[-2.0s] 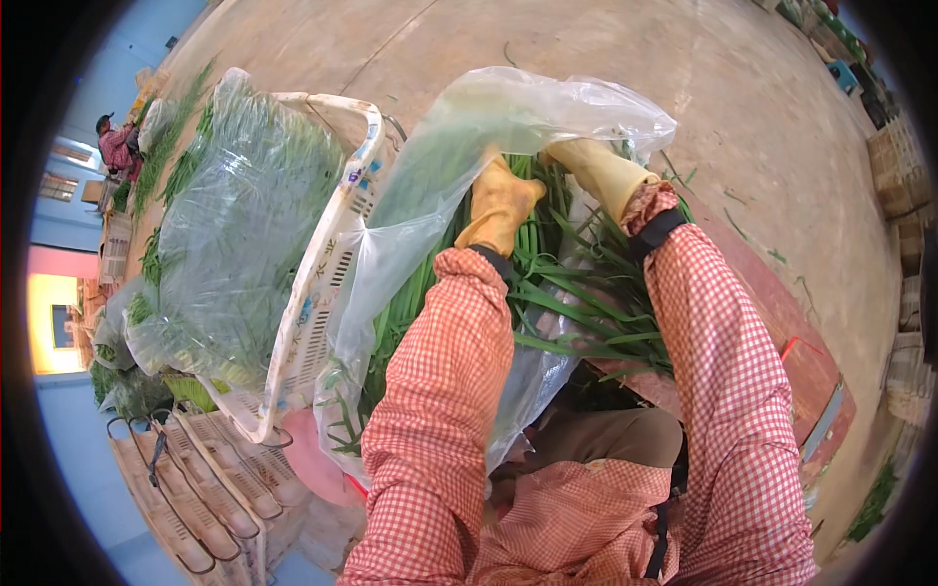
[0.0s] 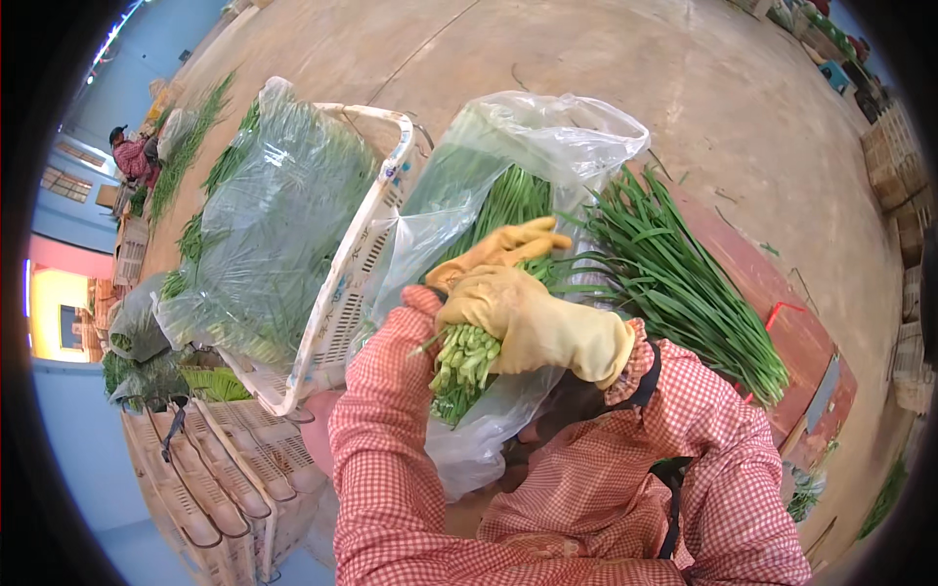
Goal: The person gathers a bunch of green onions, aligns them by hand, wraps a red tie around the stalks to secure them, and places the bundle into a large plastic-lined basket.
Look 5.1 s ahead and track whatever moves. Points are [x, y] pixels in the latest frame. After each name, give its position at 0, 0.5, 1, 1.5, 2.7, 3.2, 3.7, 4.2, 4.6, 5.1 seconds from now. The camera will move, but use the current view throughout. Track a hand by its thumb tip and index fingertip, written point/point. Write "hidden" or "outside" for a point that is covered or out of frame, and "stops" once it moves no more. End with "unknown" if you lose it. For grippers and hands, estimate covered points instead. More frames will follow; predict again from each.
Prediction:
bunch of green onions: [495, 271] [658, 159] [845, 57] hidden [797, 376] [827, 391] [855, 335] [872, 324] stops
left hand: [531, 236]/[549, 227] [507, 272]/[521, 246] [418, 256]/[418, 248] outside/[780, 531] [802, 498]/[815, 468] [807, 507]/[827, 478] [870, 397]/[871, 382] [890, 394]/[884, 388] [872, 391]/[883, 372] [866, 393]/[872, 394]

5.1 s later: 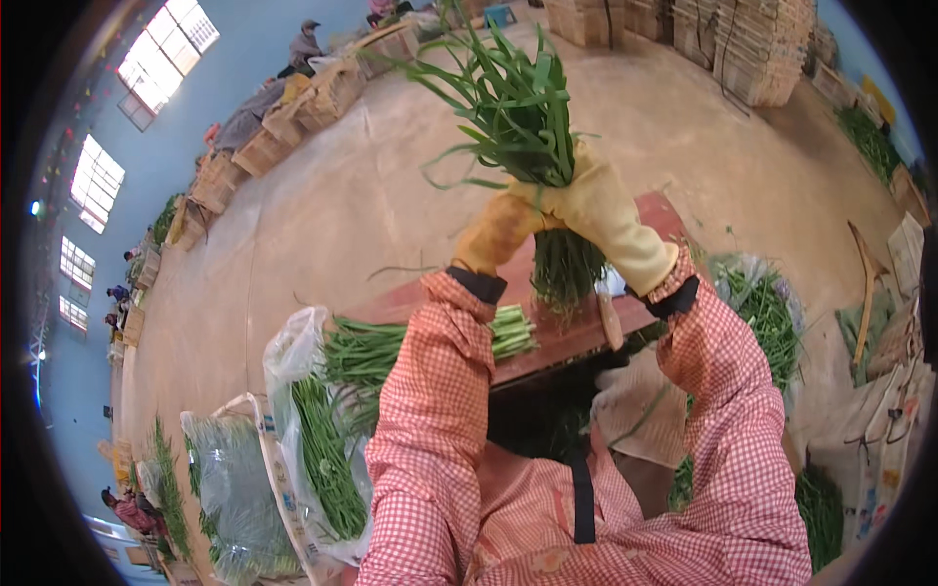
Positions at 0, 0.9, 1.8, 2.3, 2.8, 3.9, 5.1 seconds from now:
bunch of green onions: [547, 176] [572, 191] [628, 267] [614, 312] [613, 336] [479, 315] [443, 246]
left hand: [559, 230]/[576, 216] [606, 249]/[582, 189] [652, 302]/[637, 274] [642, 336]/[626, 314] [631, 368]/[619, 353] [458, 276]/[464, 267] [385, 189]/[375, 163]
right hand: [520, 194]/[534, 158] [547, 162]/[554, 144] [746, 53]/[709, 57] [690, 140]/[645, 152] unknown

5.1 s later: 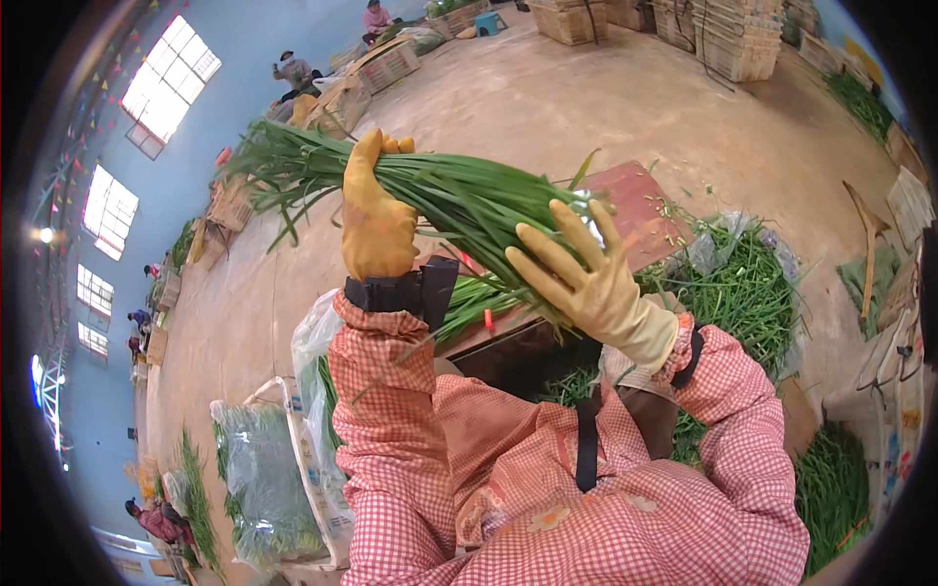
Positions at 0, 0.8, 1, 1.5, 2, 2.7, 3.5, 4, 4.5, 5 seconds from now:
bunch of green onions: [432, 190] [415, 440] [410, 441] [398, 405] [461, 279] [518, 260] [543, 248] [565, 230] [537, 233] [549, 235]
left hand: [390, 152]/[383, 140] [363, 442]/[365, 429] [352, 437]/[357, 431] [301, 387]/[316, 393] [335, 214]/[352, 236] [407, 160]/[419, 182] [433, 152]/[450, 175] [474, 140]/[482, 160] [455, 149]/[466, 166] [482, 151]/[492, 164]
right hand: [554, 279]/[521, 249] [498, 444]/[475, 438] [492, 449]/[468, 443] [507, 448]/[484, 444] [659, 390]/[642, 383] [629, 320]/[616, 303] [694, 279]/[679, 278] [755, 292]/[740, 289] [659, 305]/[646, 277] [665, 201]/[646, 190]

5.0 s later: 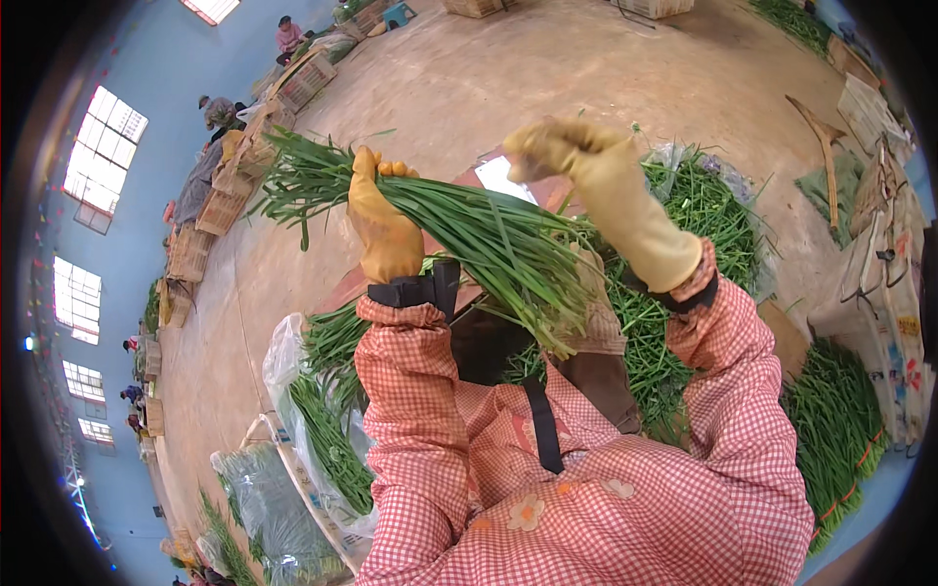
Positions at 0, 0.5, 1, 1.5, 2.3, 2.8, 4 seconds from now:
bunch of green onions: [447, 217] [460, 220] [469, 263] [470, 265] [477, 261] [461, 204] [412, 194]
left hand: [359, 153]/[373, 163] [362, 171]/[380, 178] [403, 220]/[416, 226] [409, 221]/[418, 231] [405, 212]/[416, 222] [364, 170]/[383, 169] [354, 184]/[353, 174]
right hand: [540, 151]/[519, 145] [583, 295]/[555, 264] [564, 316]/[548, 304] [568, 315]/[553, 309] [593, 336]/[583, 322] [655, 287]/[654, 281] [599, 291]/[603, 278]

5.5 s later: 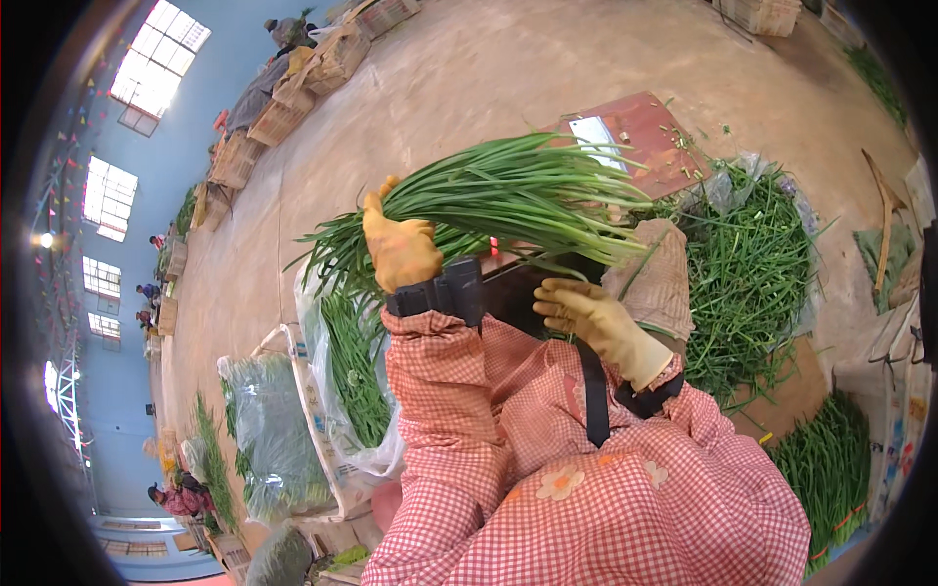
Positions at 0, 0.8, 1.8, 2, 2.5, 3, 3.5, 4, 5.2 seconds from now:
bunch of green onions: [476, 190] [467, 178] [503, 178] [525, 164] [521, 149] [505, 134] [504, 120] [512, 163] [514, 175]
left hand: [424, 216]/[400, 185] [410, 214]/[368, 187] [419, 149]/[418, 144] [438, 134]/[439, 128] [425, 117]/[445, 119] [427, 112]/[424, 107] [409, 100]/[391, 93] [397, 120]/[398, 114] [387, 140]/[411, 143]
right hand: [560, 292]/[543, 294] [586, 241]/[569, 232] [634, 308]/[655, 343] [703, 319]/[717, 362] [666, 261]/[643, 233] [715, 262]/[707, 237] [575, 246]/[566, 248] [622, 247]/[614, 211] [605, 275]/[595, 268]

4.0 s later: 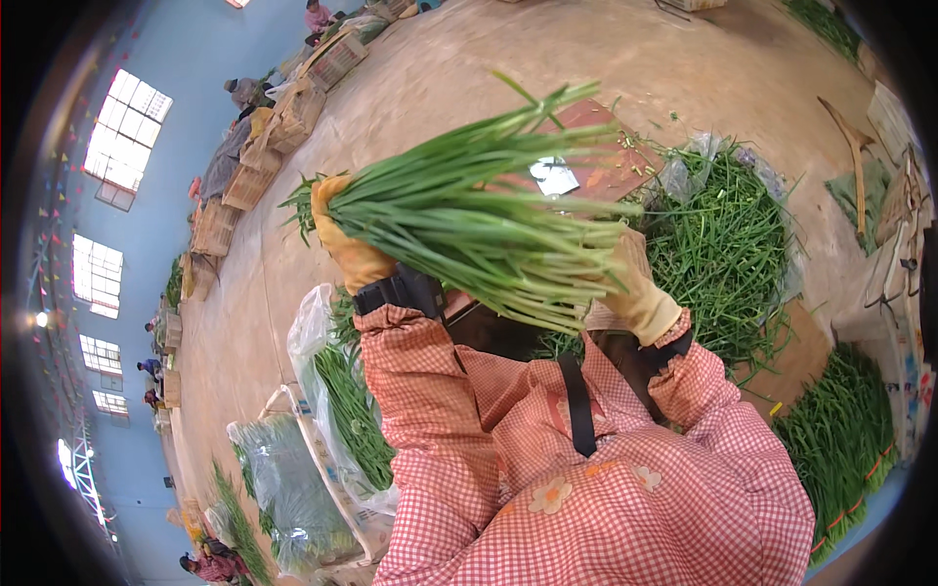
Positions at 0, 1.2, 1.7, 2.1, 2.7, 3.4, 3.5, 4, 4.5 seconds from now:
bunch of green onions: [454, 205] [461, 215] [456, 221] [457, 226] [461, 217] [573, 170] [573, 209] [528, 290] [531, 295]
left hand: [341, 187]/[341, 180] [338, 205]/[360, 204] [331, 216]/[353, 211] [334, 215]/[350, 212] [351, 201]/[370, 196] [462, 154]/[449, 145] [465, 184]/[470, 177] [432, 271]/[444, 286] [428, 268]/[441, 289]
right hand: [570, 265]/[557, 231] [557, 296]/[550, 290] [561, 288]/[564, 275] [567, 281]/[577, 275] [616, 259]/[608, 242] [745, 206]/[715, 174] [715, 222]/[700, 197] [702, 252]/[704, 235] [627, 203]/[618, 201]

